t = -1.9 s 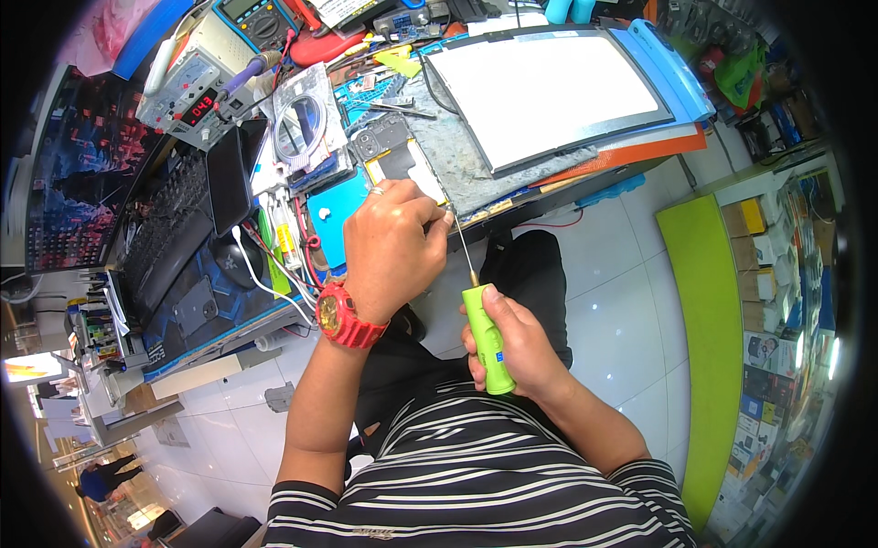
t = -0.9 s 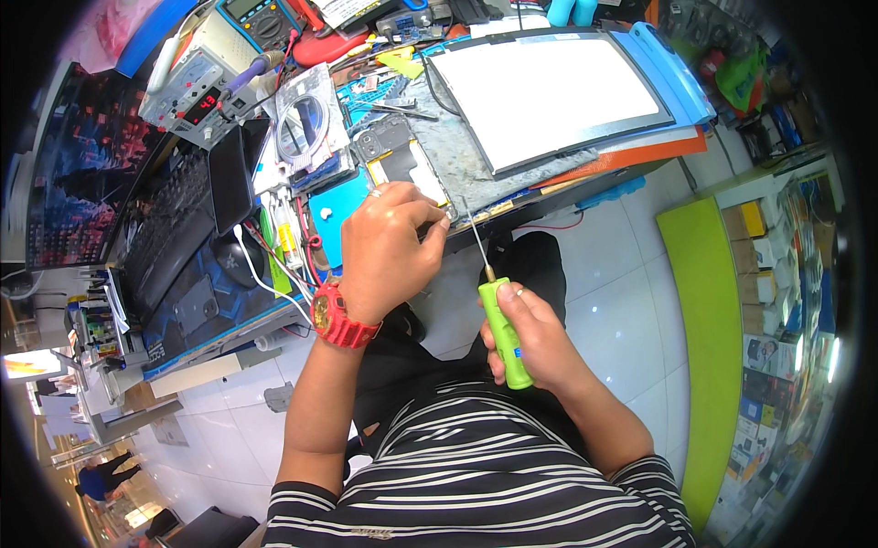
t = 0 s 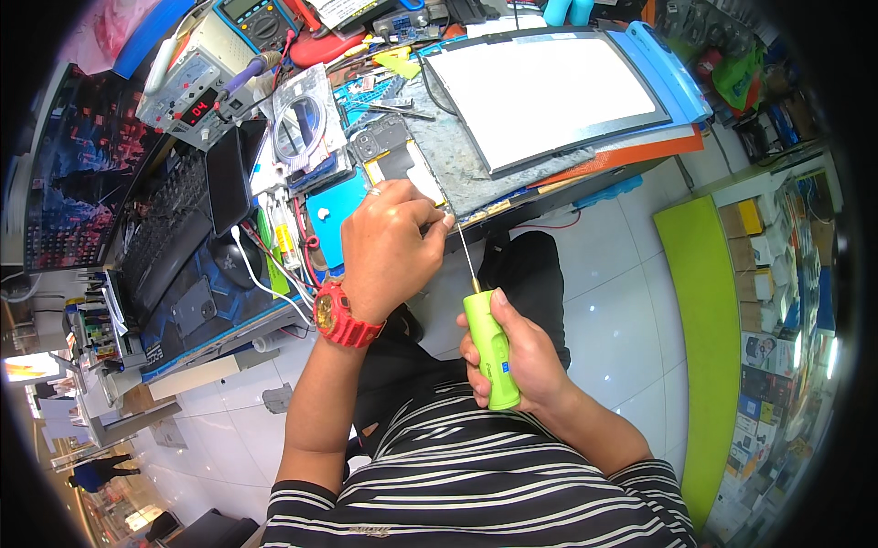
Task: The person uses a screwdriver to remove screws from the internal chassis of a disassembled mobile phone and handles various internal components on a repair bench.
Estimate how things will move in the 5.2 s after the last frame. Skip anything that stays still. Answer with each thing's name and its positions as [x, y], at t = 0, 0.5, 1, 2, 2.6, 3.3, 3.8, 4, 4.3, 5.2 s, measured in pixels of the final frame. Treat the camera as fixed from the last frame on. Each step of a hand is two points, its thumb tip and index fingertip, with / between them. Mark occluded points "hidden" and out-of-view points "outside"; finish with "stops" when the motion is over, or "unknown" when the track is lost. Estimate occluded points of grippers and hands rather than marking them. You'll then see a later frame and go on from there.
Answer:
green-handled screwdriver: [488, 337] [491, 339] [491, 335] [489, 327] [492, 320] [498, 311] [494, 308] [493, 305] [492, 302] [489, 295]
right hand: [502, 288]/[458, 322] [503, 291]/[461, 324] [504, 286]/[463, 320] [500, 279]/[463, 311] [501, 274]/[468, 305] [503, 265]/[473, 298] [500, 262]/[471, 294] [498, 259]/[470, 292] unknown

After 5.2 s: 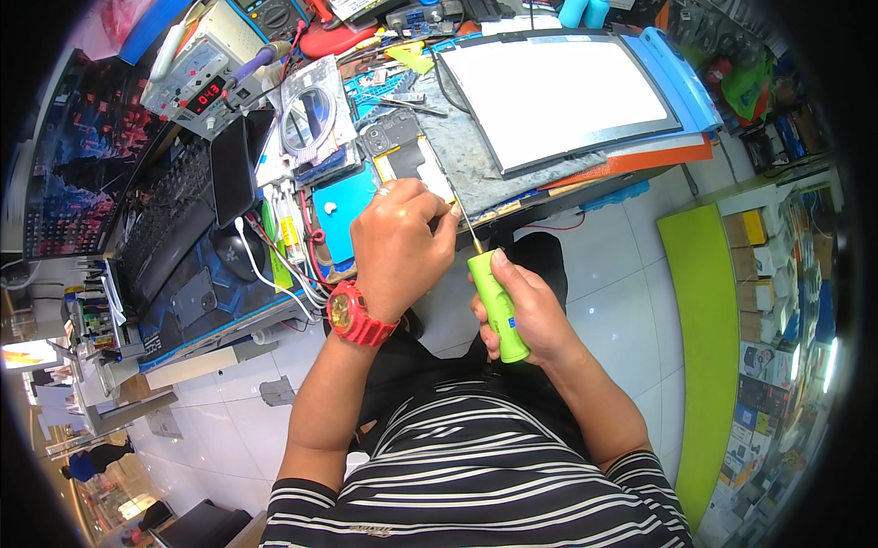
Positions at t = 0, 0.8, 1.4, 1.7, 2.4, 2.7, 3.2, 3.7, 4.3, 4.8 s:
green-handled screwdriver: [495, 296] [512, 306] [486, 323] [486, 324] [484, 323] [486, 320] [480, 327] [478, 340] stops
right hand: [500, 251]/[476, 283] [513, 266]/[498, 292] [486, 286]/[474, 309] [488, 285]/[474, 309] [487, 285]/[473, 310] [488, 284]/[476, 308] [486, 287]/[469, 310] [487, 297]/[456, 321] [494, 302]/[453, 329] [495, 300]/[453, 327]

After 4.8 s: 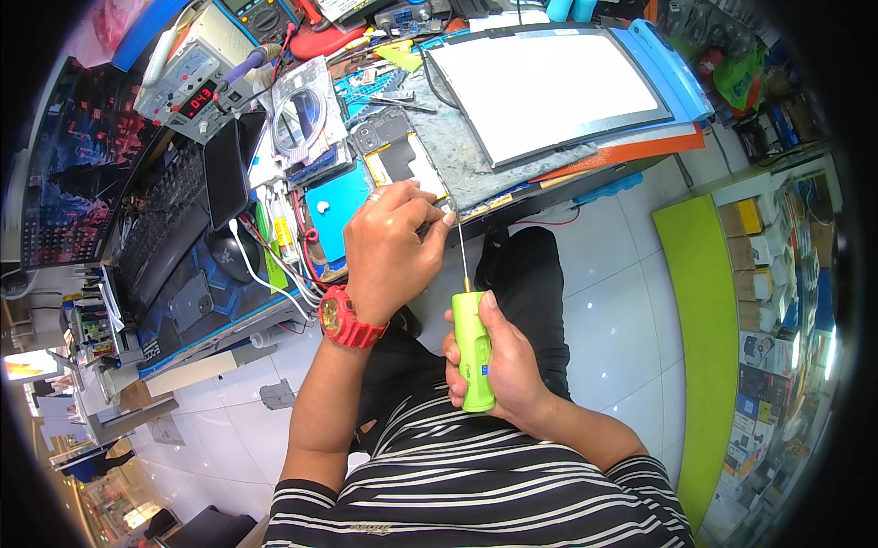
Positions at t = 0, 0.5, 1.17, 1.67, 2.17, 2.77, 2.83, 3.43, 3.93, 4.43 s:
green-handled screwdriver: [472, 340] [489, 310] [491, 298] [490, 290] [488, 289] [486, 288] [486, 287] [485, 283] [487, 280] [485, 274]
right hand: [490, 293]/[448, 322] [498, 263]/[465, 296] [493, 255]/[475, 283] [484, 245]/[476, 278] unknown

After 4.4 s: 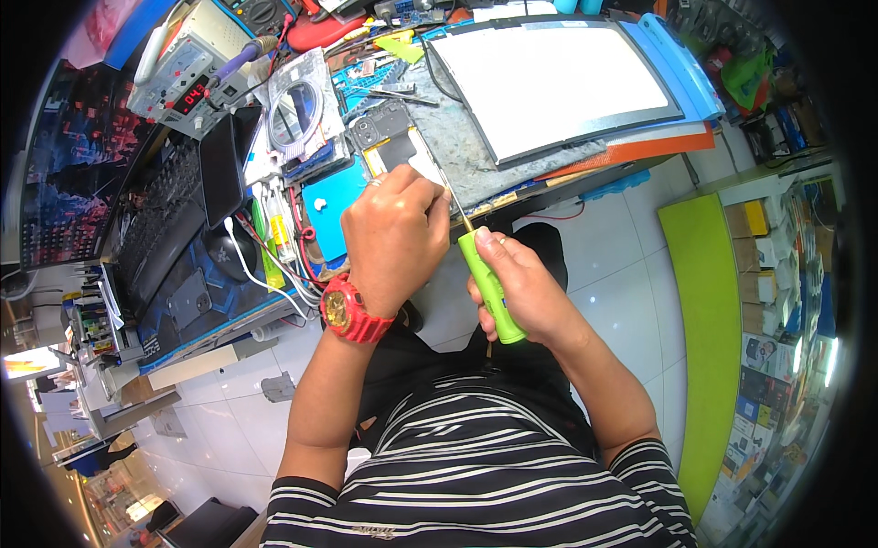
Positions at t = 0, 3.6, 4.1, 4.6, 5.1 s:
green-handled screwdriver: [487, 275] [489, 289] [498, 306] [484, 280] [483, 277]
right hand: [481, 231]/[476, 266] [488, 244]/[476, 277] [498, 263]/[482, 288] [479, 235]/[469, 266] [477, 231]/[469, 264]

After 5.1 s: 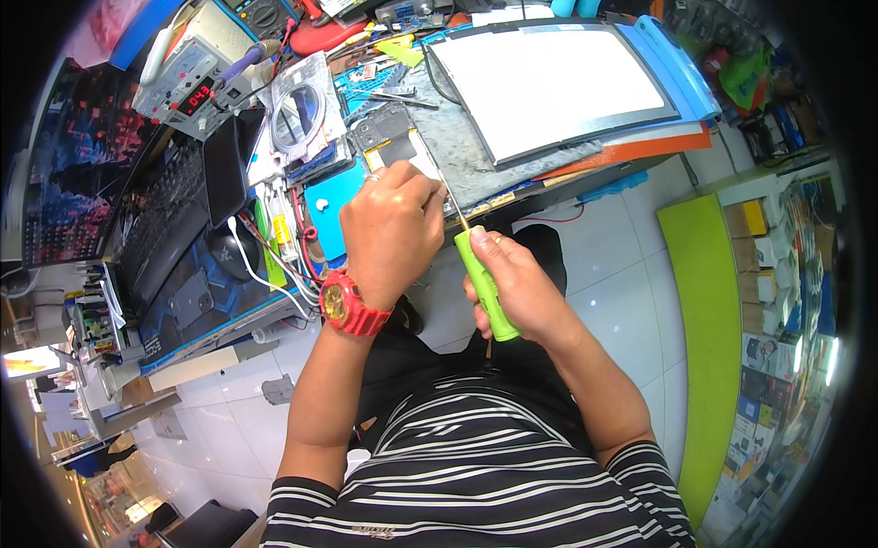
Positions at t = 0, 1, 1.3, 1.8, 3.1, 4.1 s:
green-handled screwdriver: [481, 275] [477, 270] [477, 270] [476, 270] [476, 265] [481, 294]

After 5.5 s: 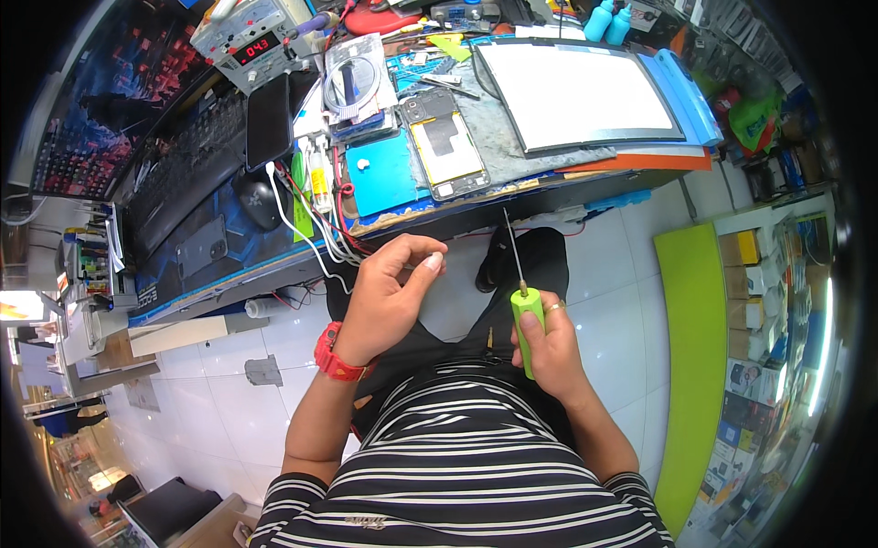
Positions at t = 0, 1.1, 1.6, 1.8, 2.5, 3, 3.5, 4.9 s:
green-handled screwdriver: [528, 323] [539, 326] [539, 331] [531, 329] [475, 275] [471, 272] [466, 266] [453, 253]
disassembled mobile phone: [443, 144] [443, 144] [453, 150] [465, 143] [455, 143] stops
left hand: [437, 264]/[440, 251] [482, 211]/[440, 177] [455, 192]/[424, 134] [446, 191]/[443, 120] [413, 196]/[404, 157] [410, 194]/[407, 155] [408, 191]/[405, 151] [405, 189]/[404, 144]
right hand: [522, 311]/[518, 301] [535, 313]/[530, 305] [533, 322]/[531, 312] [520, 322]/[520, 311] [464, 236]/[461, 271] [461, 229]/[451, 270] [458, 221]/[446, 263] [448, 209]/[441, 250]

